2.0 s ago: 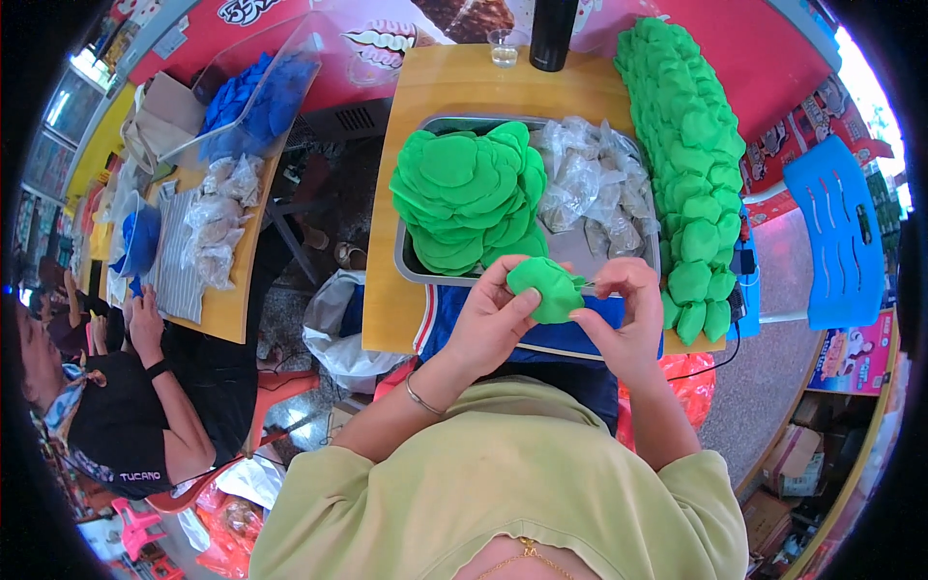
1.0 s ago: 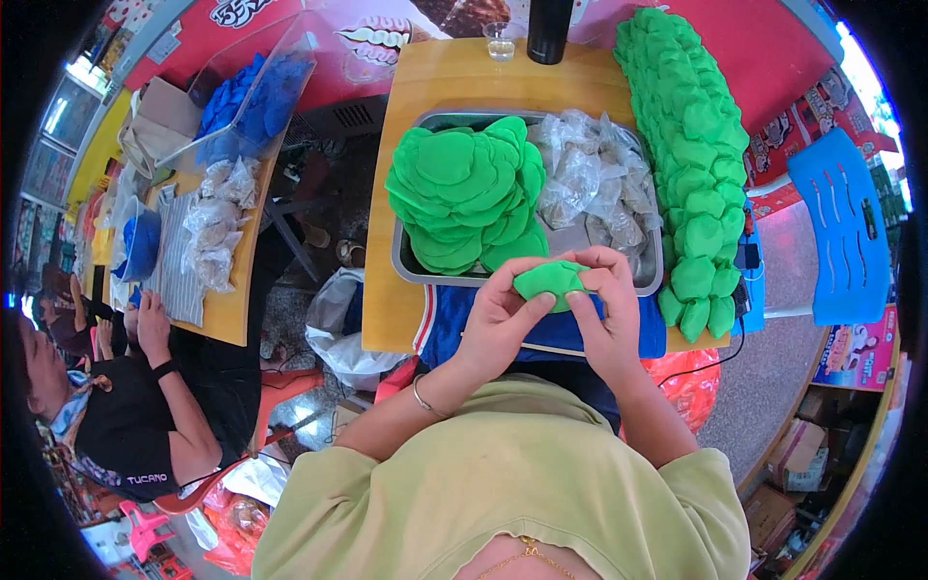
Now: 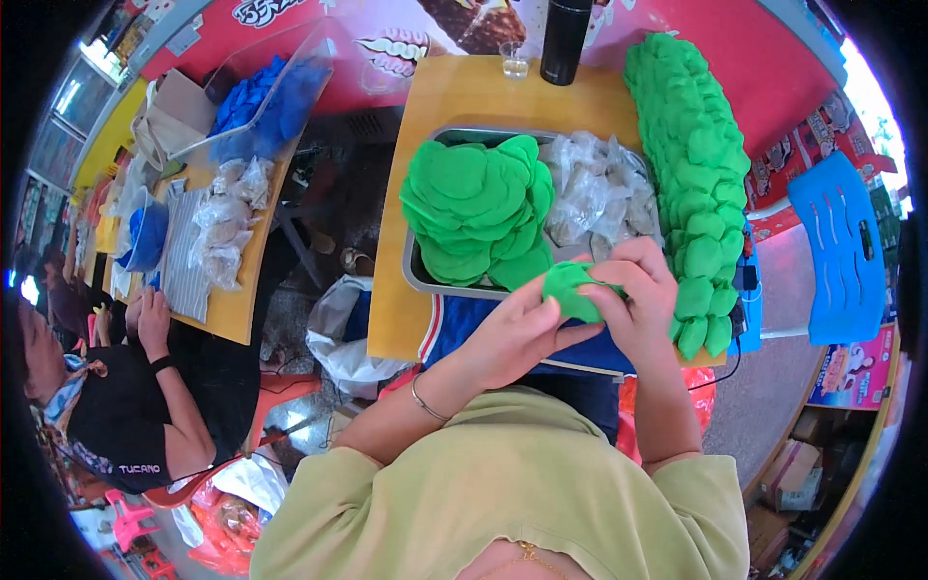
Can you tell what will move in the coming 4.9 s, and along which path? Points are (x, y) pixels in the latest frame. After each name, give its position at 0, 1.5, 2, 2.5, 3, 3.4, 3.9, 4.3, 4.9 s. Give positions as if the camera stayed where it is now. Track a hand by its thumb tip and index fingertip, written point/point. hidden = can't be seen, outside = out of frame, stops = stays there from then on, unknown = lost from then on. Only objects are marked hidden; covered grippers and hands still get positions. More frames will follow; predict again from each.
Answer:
stuffed green fabric pouch: (576, 291) (554, 279) (560, 276) (568, 276) (573, 284) (569, 280) (558, 298) (557, 312) (541, 325)
left hand: (555, 280)/(597, 250) (546, 275)/(564, 253) (558, 254)/(565, 254) (571, 261)/(575, 246) (585, 292)/(583, 257) (582, 294)/(580, 249) (559, 297)/(567, 271) (563, 312)/(566, 288) (551, 331)/(553, 302)
right hand: (580, 285)/(593, 271) (590, 295)/(590, 262) (585, 291)/(597, 280) (594, 281)/(593, 272) (594, 296)/(593, 281) (582, 310)/(585, 280) (588, 311)/(600, 297) (588, 324)/(602, 310) (573, 342)/(584, 321)

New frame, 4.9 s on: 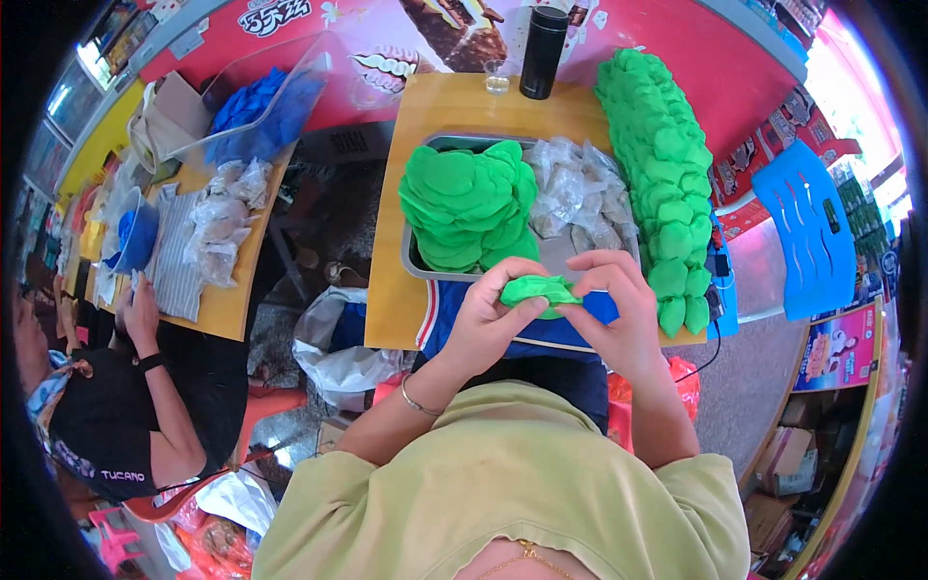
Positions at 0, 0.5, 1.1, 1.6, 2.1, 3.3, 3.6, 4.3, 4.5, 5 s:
stuffed green fabric pouch: (538, 293) (537, 261) (608, 257) (566, 258) (611, 258) (701, 161) stops
left hand: (547, 298)/(546, 273) (547, 263)/(549, 244) (503, 197)/(550, 201) (567, 251)/(578, 232) (595, 277)/(602, 250) (635, 388)/(658, 382) (748, 517)/(736, 515) outside/(716, 576) outside/(718, 568) (601, 526)/(582, 503)
right hand: (567, 307)/(576, 283) (559, 269)/(582, 253) (596, 219)/(599, 223) (577, 236)/(585, 231) (636, 248)/(637, 239) (712, 156)/(715, 147) (724, 186)/(726, 170) (707, 252)/(703, 220) (699, 264)/(695, 229) (649, 274)/(640, 243)

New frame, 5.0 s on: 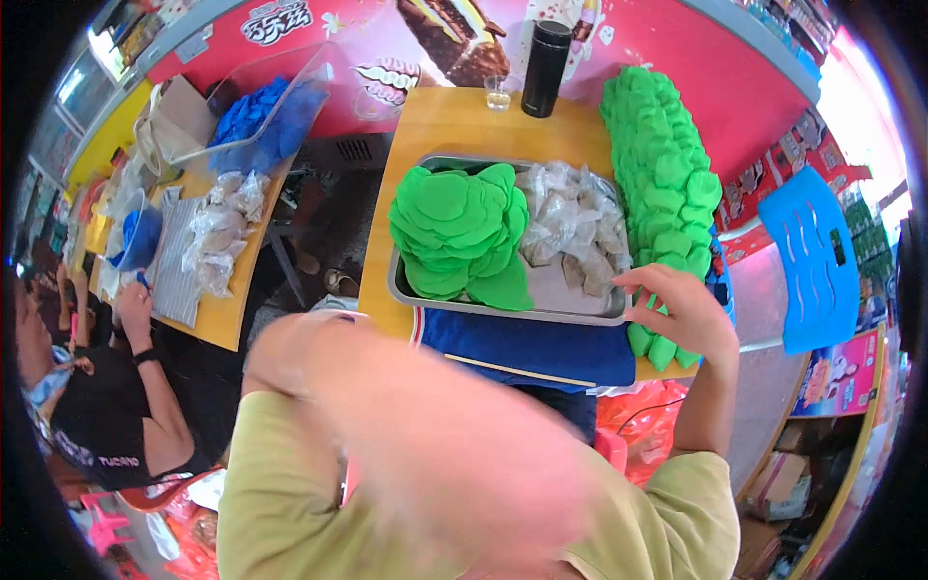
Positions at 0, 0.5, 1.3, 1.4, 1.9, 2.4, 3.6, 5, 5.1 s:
flat green fabric piece: (442, 197) (442, 197) (435, 190) (434, 191) (508, 297) (520, 310) (493, 307) (485, 287) (493, 288)
left hand: (537, 576)/(526, 550) (198, 508)/(219, 511) (452, 210)/(458, 193) (451, 208)/(454, 197) (483, 298)/(499, 289) (486, 312)/(476, 296) (489, 305)/(492, 291) (485, 299)/(473, 296) (489, 295)/(478, 286)
right hand: (636, 316)/(630, 283) (630, 335)/(626, 301) (550, 322)/(552, 310) (550, 320)/(553, 307) (531, 317)/(539, 270) (522, 313)/(526, 300) (506, 311)/(513, 299) (502, 304)/(504, 294) (507, 302)/(507, 296)

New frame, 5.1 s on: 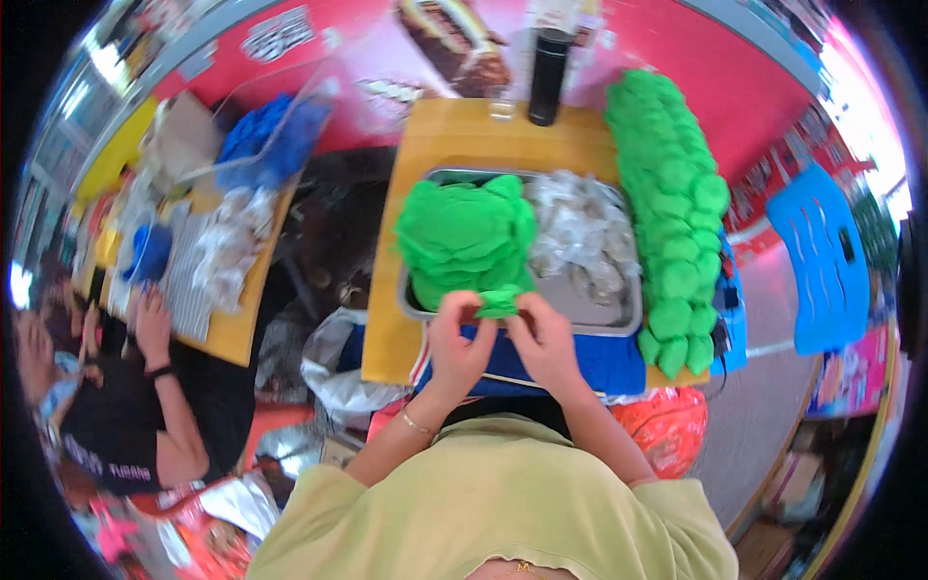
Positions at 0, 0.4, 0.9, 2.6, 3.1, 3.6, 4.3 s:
flat green fabric piece: (497, 303) (511, 313) (511, 307) (514, 347) (517, 339) (512, 324) (515, 333)
left hand: (494, 311)/(482, 302) (516, 331)/(512, 320) (507, 310)/(503, 299) (500, 340)/(511, 341) (503, 337)/(526, 334) (510, 327)/(520, 312) (496, 310)/(515, 310)
right hand: (512, 317)/(512, 310) (531, 305)/(524, 297) (527, 307)/(521, 302) (532, 322)/(529, 337) (543, 316)/(542, 312) (540, 330)/(546, 319) (545, 330)/(552, 324)

